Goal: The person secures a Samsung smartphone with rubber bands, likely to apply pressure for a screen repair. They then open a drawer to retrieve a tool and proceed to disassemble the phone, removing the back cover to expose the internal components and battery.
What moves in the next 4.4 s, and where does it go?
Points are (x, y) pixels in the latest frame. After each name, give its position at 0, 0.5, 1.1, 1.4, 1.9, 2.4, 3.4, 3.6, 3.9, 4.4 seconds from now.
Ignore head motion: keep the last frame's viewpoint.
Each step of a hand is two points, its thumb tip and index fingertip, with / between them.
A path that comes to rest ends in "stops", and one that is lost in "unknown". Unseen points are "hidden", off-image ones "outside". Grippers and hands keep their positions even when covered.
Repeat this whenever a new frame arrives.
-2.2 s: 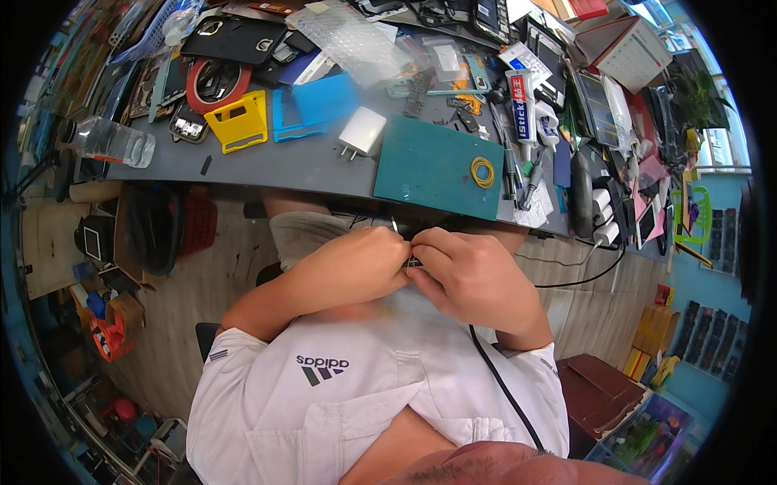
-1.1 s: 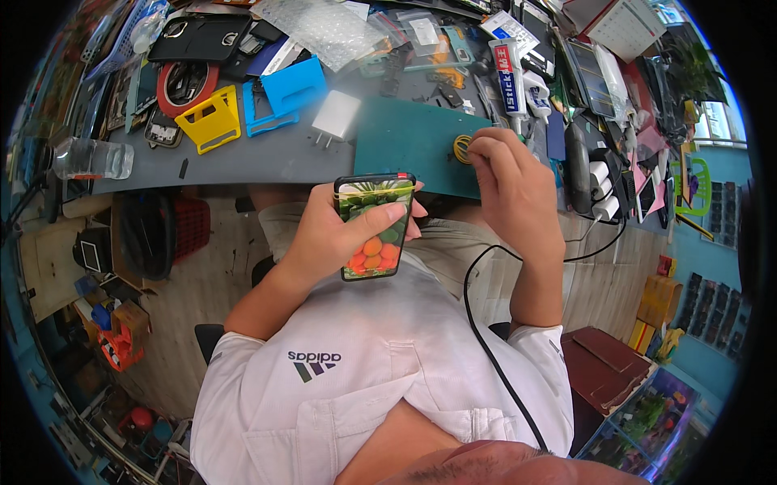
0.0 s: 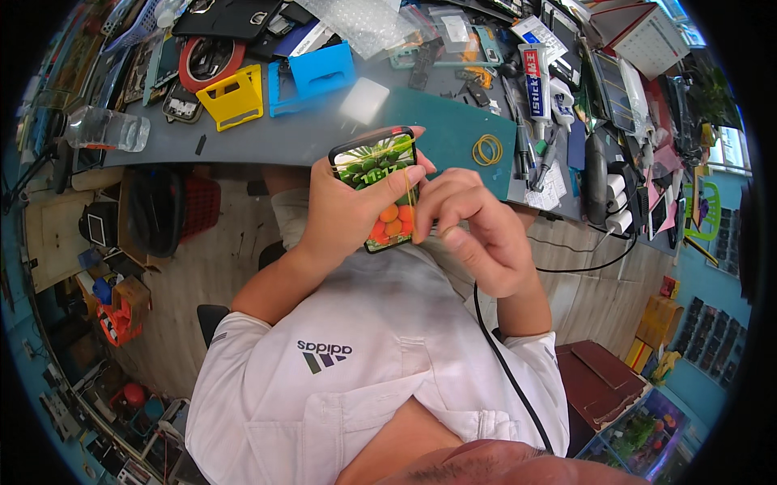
black Samsung smartphone: (380, 190) (378, 182) (338, 167) (330, 172) (355, 184) (400, 230) (454, 152) (423, 124) (422, 138) (446, 252)
yellow rubber band: (373, 153) (367, 152) hidden hidden hidden (331, 223) (388, 210) (399, 208) (413, 221) hidden
yellow rubber band: (412, 200) (415, 207) (432, 227) (432, 232) (461, 207) (487, 230) (422, 231) (443, 218) (475, 172) (498, 240)
left hand: (416, 172)/(414, 136) (408, 178)/(403, 122) (280, 138)/(316, 80) (259, 151)/(309, 71) (286, 198)/(355, 108) (366, 256)/(403, 203) (456, 186)/(447, 161) (452, 160)/(450, 136) (461, 181)/(463, 160) (402, 244)/(428, 219)
right hand: (442, 236)/(446, 231) (426, 223)/(437, 197) (410, 241)/(411, 214) (409, 232)/(410, 205) (442, 213)/(441, 187) (473, 242)/(474, 218) (407, 295)/(441, 290) (483, 330)/(502, 318) (589, 214)/(577, 235) (473, 295)/(474, 235)

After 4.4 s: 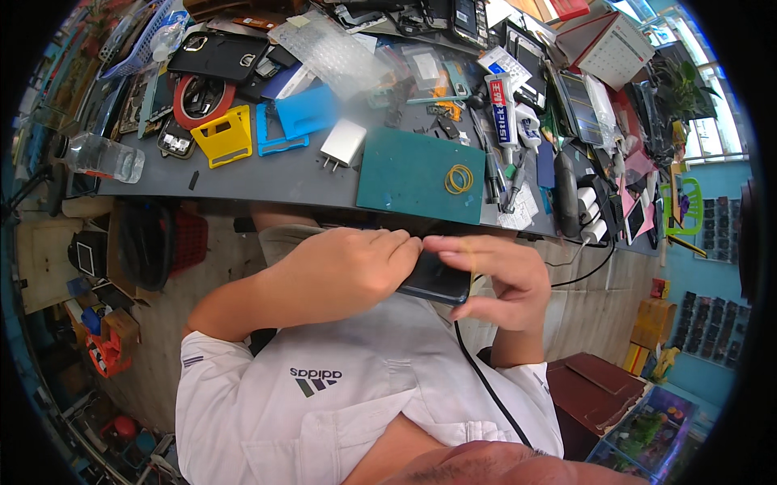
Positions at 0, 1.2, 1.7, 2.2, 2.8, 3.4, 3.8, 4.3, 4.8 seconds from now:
black Samsung smartphone: (425, 275) (405, 281) (406, 282) (408, 279) (405, 265) (412, 256) (402, 278) (426, 262) (382, 242)
yellow rubber band: hidden (371, 330) (370, 329) (370, 326) (371, 318) (374, 308) (355, 317) (356, 302) (356, 286)
yellow rubber band: (474, 261) (409, 284) (405, 288) (405, 288) (410, 285) (412, 270) (402, 292) (394, 280) (385, 266)
yellow rubber band: hidden hidden (470, 171) (482, 196) (484, 219) (506, 202) (525, 197) (464, 240) (411, 236)
left hand: (385, 271)/(408, 246) (387, 269)/(434, 294) (380, 275)/(432, 300) (382, 266)/(435, 288) (402, 265)/(426, 283) (389, 256)/(441, 265) (383, 286)/(427, 298) (427, 283)/(435, 275) (397, 242)/(406, 232)
right hand: (452, 313)/(449, 257) (464, 198)/(468, 189) (486, 174)/(484, 175) (511, 177)/(489, 200) (460, 254)/(461, 223) (473, 237)/(487, 206) (512, 219)/(508, 185) (448, 303)/(453, 219) (449, 279)/(469, 256)

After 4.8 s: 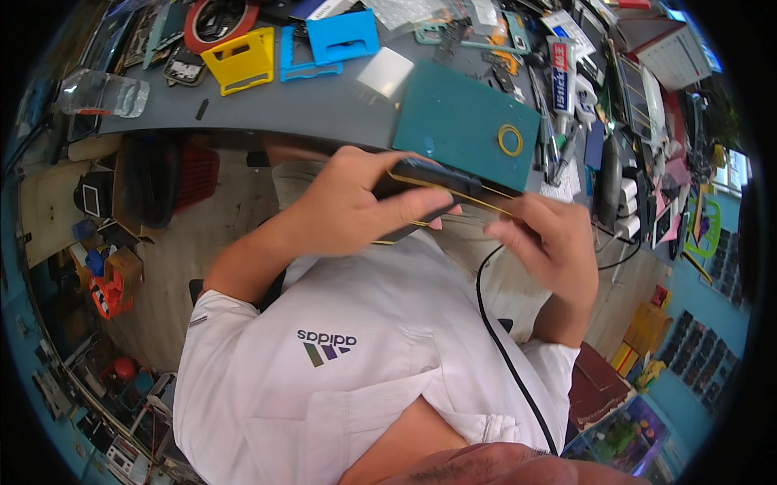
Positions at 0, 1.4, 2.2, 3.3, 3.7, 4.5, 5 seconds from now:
black Samsung smartphone: (419, 194) (426, 253) (413, 219) (407, 176) (386, 160) (432, 205) (420, 219)
yellow rubber band: (382, 242) hidden (371, 263) hidden hidden hidden hidden
yellow rubber band: (419, 223) hidden (414, 244) hidden hidden hidden hidden
yellow rubber band: (452, 192) (424, 252) (430, 205) (407, 177) (387, 157) (429, 213) (412, 226)
yellow rubber band: hidden hidden (504, 141) (458, 196) (447, 208) (506, 201) (451, 229)
left hand: (438, 197)/(447, 187) (413, 264)/(404, 243) (434, 226)/(445, 214) (446, 205)/(450, 158) (435, 179)/(429, 134) (447, 228)/(458, 198) (438, 237)/(455, 208)
right hand: (484, 247)/(509, 225) (444, 270)/(447, 248) (514, 167)/(518, 157) (457, 202)/(474, 192) (448, 260)/(462, 251) (458, 253)/(492, 157) (403, 281)/(427, 198)

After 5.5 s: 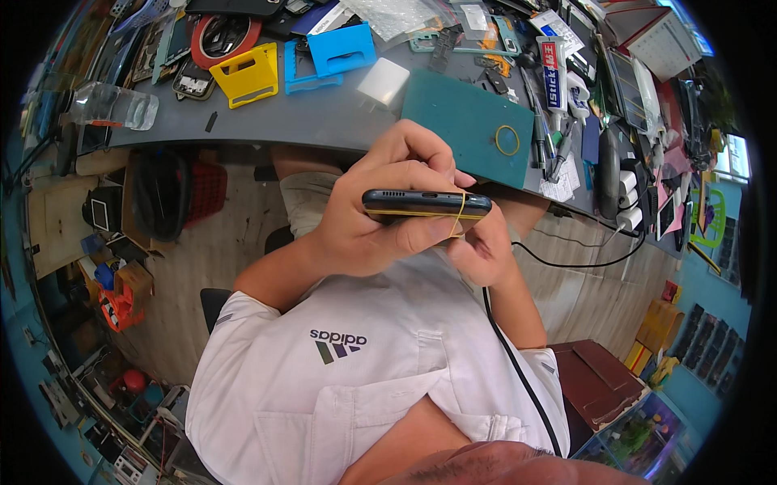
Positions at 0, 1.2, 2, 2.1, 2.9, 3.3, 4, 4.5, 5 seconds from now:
black Samsung smartphone: (426, 205) (424, 186) (448, 139) (441, 119) (439, 62) (452, 73) (449, 76) (475, 96) (488, 108)
yellow rubber band: hidden (428, 239) (424, 207) (424, 193) (449, 132) (455, 141) (458, 141) (470, 157) (463, 172)
yellow rubber band: hidden (452, 209) (441, 158) (437, 136) (439, 74) (451, 83) (451, 92) (463, 116) (449, 122)
yellow rubber band: (419, 215) (419, 170) (474, 91) (463, 61) (433, 1) (455, 10) (450, 22) (487, 59) (496, 74)
yellow rubber band: (460, 212) (451, 181) (431, 110) (418, 93) (415, 52) (431, 60) (427, 63) (457, 83) (461, 92)
yellow rubber band: (506, 139) (506, 139) (506, 139) (506, 139) (516, 117) (520, 106) (492, 115) (503, 130) (522, 94)
left hand: (445, 223)/(463, 199) (445, 180)/(432, 167) (452, 167)/(468, 144) (449, 148)/(465, 126) (460, 81)/(469, 62) (476, 94)/(487, 70) (477, 109)/(479, 82) (489, 136)/(493, 106) (485, 130)/(487, 103)
right hand: (440, 252)/(429, 197) (436, 230)/(459, 202) (527, 140)/(537, 127) (519, 146)/(531, 132) (496, 165)/(502, 159) (534, 111)/(524, 110) (496, 135)/(501, 126) (555, 140)/(539, 116) (492, 125)/(524, 61)

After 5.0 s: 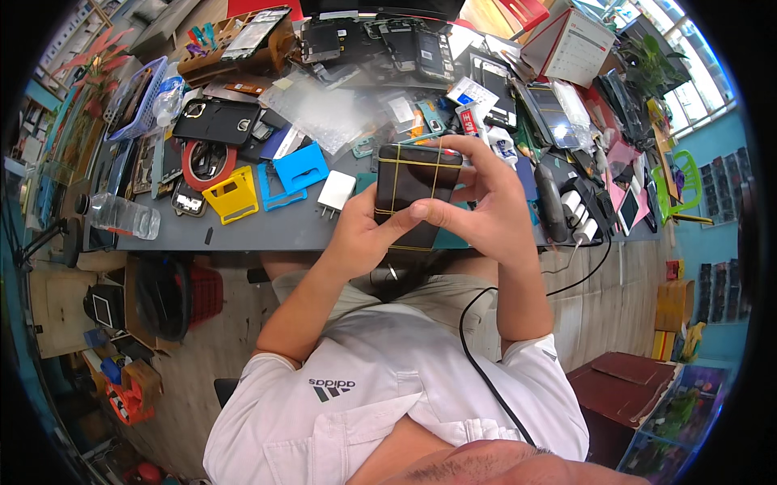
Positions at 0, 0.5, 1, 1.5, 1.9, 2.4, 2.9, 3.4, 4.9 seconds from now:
black Samsung smartphone: (415, 194) (397, 179) (421, 221) (410, 228) (379, 205) (386, 208) (386, 206) (401, 196) (404, 194)
yellow rubber band: (410, 249) (411, 247) (422, 290) (420, 291) (413, 262) (409, 268) (411, 263) (414, 254) hidden
yellow rubber band: (391, 212) (418, 196) (401, 244) (395, 249) (403, 223) (390, 218) (395, 213) (405, 205) (405, 202)
yellow rubber band: (419, 162) (392, 123) (421, 173) (410, 183) (353, 160) (355, 153) (362, 152) (386, 149) hidden
yellow rubber band: (395, 186) (371, 163) (394, 211) (384, 220) (351, 209) (363, 218) (367, 209) (386, 205) hidden
yellow rubber band: (436, 176) (416, 168) (438, 216) (426, 220) (383, 202) (386, 197) (394, 194) (413, 191) hidden
left hand: (418, 211)/(419, 188) (403, 184)/(406, 168) (436, 247)/(432, 214) (429, 252)/(426, 214) (392, 217)/(388, 185) (307, 179)/(407, 157) (320, 171)/(410, 148) (328, 157)/(421, 142) (351, 149)/(426, 152)
right hand: (415, 210)/(433, 147) (446, 218)/(419, 189) (515, 165)/(439, 148) (520, 162)/(445, 148) (453, 226)/(443, 205) (414, 246)/(412, 213) (414, 242)/(410, 206) (424, 236)/(428, 198) (630, 194)/(645, 212)

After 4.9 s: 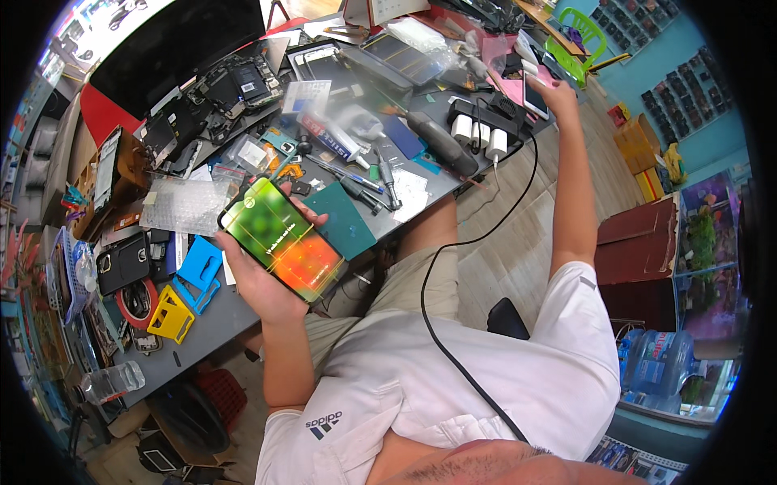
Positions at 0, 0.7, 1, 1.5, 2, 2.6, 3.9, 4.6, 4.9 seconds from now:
yellow rubber band: (288, 245) (285, 250) (284, 249) (280, 249) stops
white smartphone: (535, 95) (536, 94) (536, 92) (566, 112) (556, 130) (541, 125) (530, 126) stops
left hand: (213, 235)/(279, 187) (211, 237)/(273, 189) (211, 236)/(271, 191) (212, 234)/(271, 189) stops
right hand: (524, 77)/(550, 84) (527, 91)/(548, 85) (527, 90)/(551, 83) (576, 108)/(562, 101) (572, 132)/(555, 110) (550, 126)/(542, 107) (531, 122)/(526, 110) stops

